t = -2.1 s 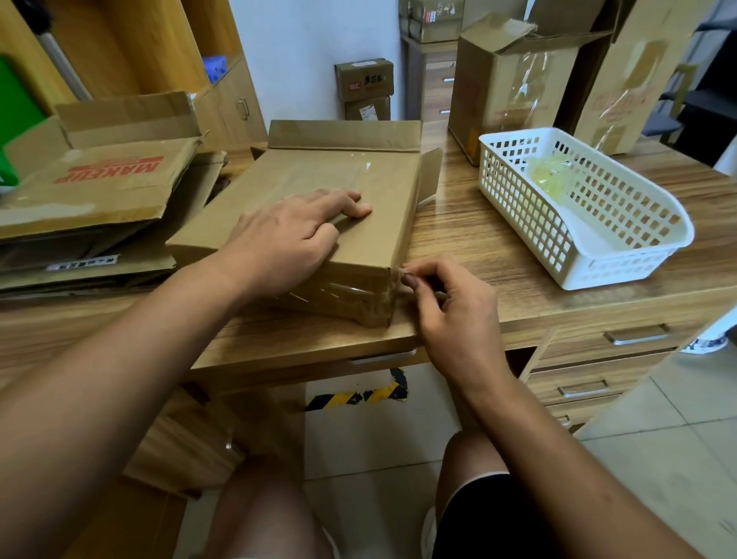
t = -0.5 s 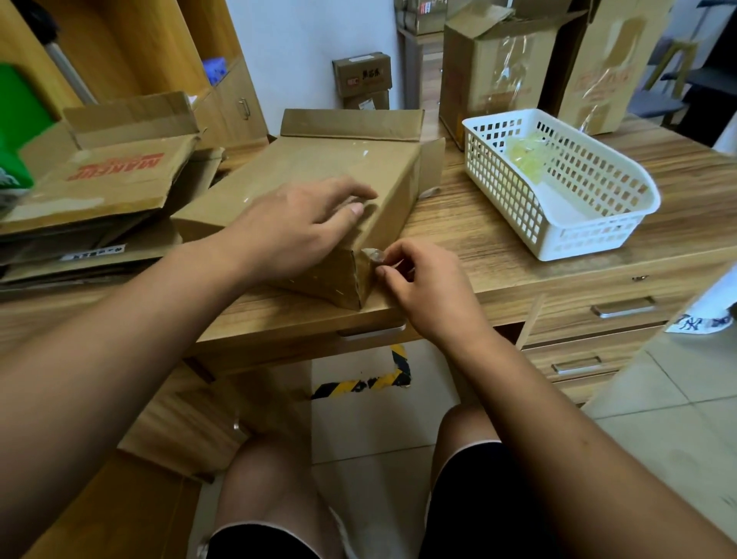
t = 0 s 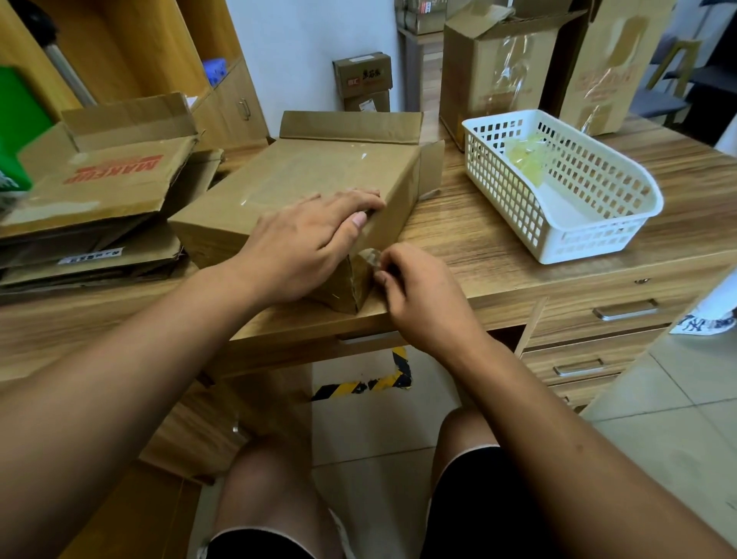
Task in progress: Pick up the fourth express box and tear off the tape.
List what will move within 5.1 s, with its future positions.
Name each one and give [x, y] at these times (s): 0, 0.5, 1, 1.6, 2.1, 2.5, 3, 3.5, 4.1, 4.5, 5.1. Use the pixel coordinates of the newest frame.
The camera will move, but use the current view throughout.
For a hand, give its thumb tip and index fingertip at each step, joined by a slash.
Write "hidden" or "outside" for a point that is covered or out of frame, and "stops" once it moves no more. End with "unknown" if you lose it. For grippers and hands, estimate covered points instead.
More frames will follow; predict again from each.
strip of packing tape: [362, 272] [361, 269] [361, 270] [361, 274] [360, 273] [361, 269] [360, 277] [355, 286] [372, 292] [403, 267] [386, 274]
left hand: [362, 210]/[384, 197] [360, 216]/[385, 202] [360, 215]/[385, 203] [359, 213]/[383, 202] [361, 213]/[383, 202] [361, 212]/[383, 201] [361, 211]/[383, 201] [360, 213]/[382, 203] [376, 222]/[384, 202] [338, 235]/[355, 193] [348, 232]/[361, 195]
right hand: [376, 271]/[377, 276] [383, 263]/[384, 246] [371, 266]/[377, 270] [366, 283]/[371, 290] [370, 279]/[376, 256] [366, 270]/[377, 287] [364, 286]/[372, 305] [362, 301]/[370, 321] [397, 290]/[394, 305] [430, 259]/[435, 267] [411, 301]/[400, 292]

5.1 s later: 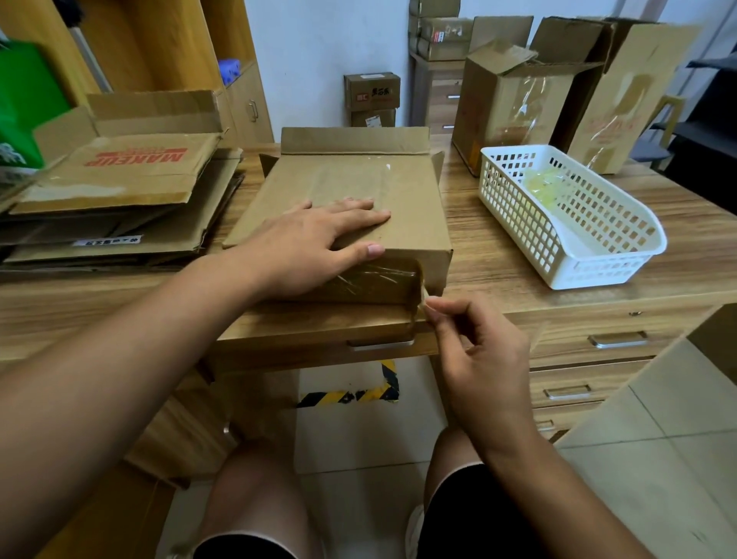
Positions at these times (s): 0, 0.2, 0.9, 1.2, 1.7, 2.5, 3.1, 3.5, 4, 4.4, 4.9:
strip of packing tape: [415, 285] [412, 284] [397, 286] [390, 286] [392, 307] [390, 295] [398, 301] [394, 291] [399, 290] stops
left hand: [383, 242]/[392, 208] [383, 241]/[392, 206] [383, 243]/[391, 207] [380, 249]/[383, 219] [421, 285]/[398, 277] [385, 287]/[391, 288] [416, 257]/[407, 295] [404, 306]/[404, 304] [405, 304]/[409, 311] [402, 300]/[413, 305] [397, 299]/[413, 302]
right hand: [435, 313]/[428, 303] [436, 316]/[429, 309] [397, 325]/[385, 309] [391, 320]/[379, 282] [418, 329]/[393, 291] [400, 318]/[410, 304] [413, 314]/[413, 313] [409, 313]/[410, 311] [421, 309]/[422, 311] [424, 305]/[422, 309] [428, 298]/[423, 303]

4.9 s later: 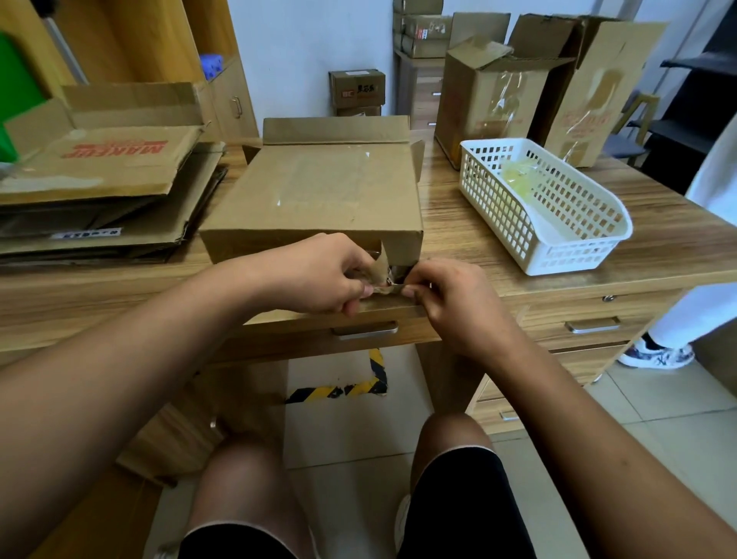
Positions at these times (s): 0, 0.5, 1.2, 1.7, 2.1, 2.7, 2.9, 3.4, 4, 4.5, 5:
strip of packing tape: [381, 274] [381, 267] [385, 270] [375, 262] [368, 262] [372, 263] [370, 262] [373, 260] [365, 259] [347, 260] [312, 261]
left hand: [378, 286]/[393, 288] [382, 274]/[394, 281] [382, 279]/[394, 289] [366, 275]/[373, 286] [352, 278]/[357, 267] [360, 262]/[354, 266] [353, 264]/[350, 269] [355, 267]/[355, 268] [342, 263]/[340, 270] [313, 268]/[312, 273] [261, 275]/[261, 276]
right hand: [409, 285]/[404, 290] [399, 286]/[401, 279] [409, 282]/[409, 288] [423, 274]/[424, 282] [419, 280]/[421, 288] [411, 291]/[427, 286] [421, 280]/[434, 279] [423, 270]/[434, 226] [410, 266]/[405, 203] stops

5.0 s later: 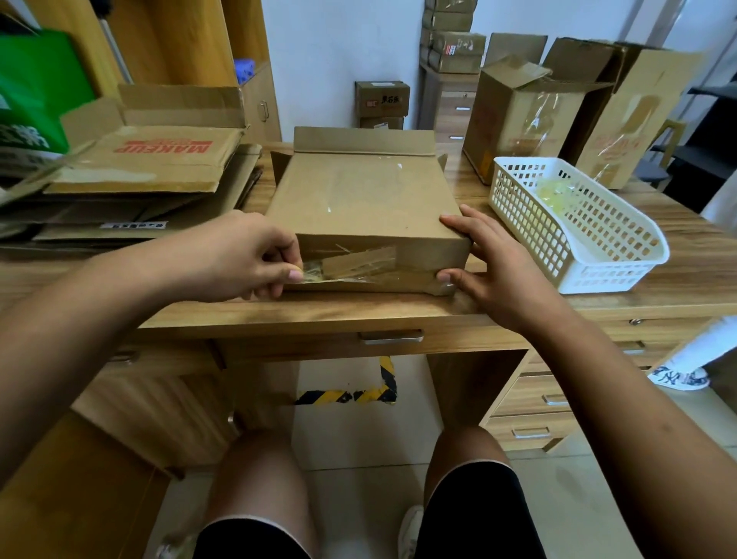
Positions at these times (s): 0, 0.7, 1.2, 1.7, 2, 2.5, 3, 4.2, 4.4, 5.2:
flat brown cardboard box: [365, 211] [362, 210] [361, 211] [386, 213] [381, 213] [382, 212] [388, 207] stops
strip of packing tape: [350, 265] [323, 263] [413, 288] [413, 288] [413, 288] [413, 288] [433, 279] [449, 267] [448, 266] [397, 321]
left hand: [305, 275]/[305, 277] [264, 261]/[268, 263] [280, 207]/[289, 198] [358, 249]/[380, 220] [386, 253]/[402, 226] [424, 241]/[445, 218] [430, 248]/[454, 218] stops
right hand: [443, 275]/[442, 217] [444, 275]/[442, 215] [444, 275]/[442, 213] [482, 276]/[477, 215] [498, 262]/[496, 207] [500, 250]/[505, 237] [465, 268]/[465, 253] [471, 270]/[499, 224] [438, 277]/[466, 233] [394, 355]/[409, 352]

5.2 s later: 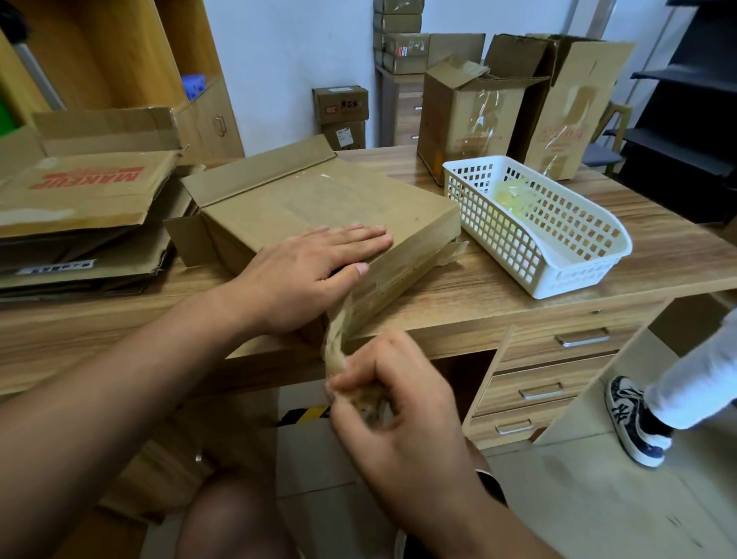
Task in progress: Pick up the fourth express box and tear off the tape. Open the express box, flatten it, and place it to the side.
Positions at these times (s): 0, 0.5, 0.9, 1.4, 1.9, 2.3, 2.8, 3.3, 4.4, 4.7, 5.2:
flat brown cardboard box: [327, 228] [325, 230] [324, 231] [324, 232] [324, 232] [320, 229] [323, 224] [326, 220] [330, 230] [309, 234] [291, 237]
strip of packing tape: [339, 349] [394, 323] [364, 320] [305, 383] [394, 298] [435, 234] [485, 203] [517, 170] [506, 175] stops
left hand: [365, 263]/[395, 232] [365, 264]/[395, 234] [369, 266]/[395, 236] [368, 276]/[390, 241] [364, 281]/[385, 246] [371, 276]/[393, 242] [371, 276]/[395, 237] [372, 275]/[398, 233] [348, 285]/[381, 249] [296, 285]/[337, 253] [257, 301]/[285, 247]
right hand: [336, 388]/[348, 386] [394, 306]/[405, 270] [354, 319]/[356, 312] [305, 402]/[301, 398] [387, 323]/[354, 247] [411, 262]/[425, 205] [481, 170]/[466, 150] [546, 130]/[540, 128] [454, 213]/[433, 184] [409, 257]/[392, 215] [402, 287]/[373, 223]

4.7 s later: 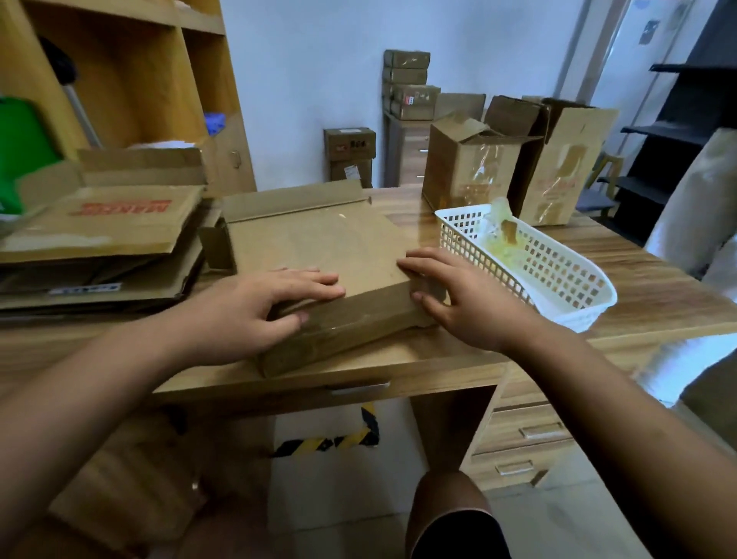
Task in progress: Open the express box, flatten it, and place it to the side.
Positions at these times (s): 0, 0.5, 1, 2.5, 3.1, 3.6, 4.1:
flat brown cardboard box: [325, 270] [307, 272] [313, 268] [308, 270] [306, 268] [306, 268] [310, 259]
left hand: [311, 316]/[350, 288] [274, 330]/[303, 281] [270, 342]/[290, 273] [240, 335]/[209, 320] [233, 332]/[215, 330] [236, 330]/[205, 310] [230, 305]/[217, 265]
right hand: [414, 293]/[400, 254] [407, 321]/[382, 261] [423, 313]/[387, 268] [401, 329]/[384, 272] [403, 319]/[382, 273] [396, 309]/[379, 272] [394, 311]/[395, 260]

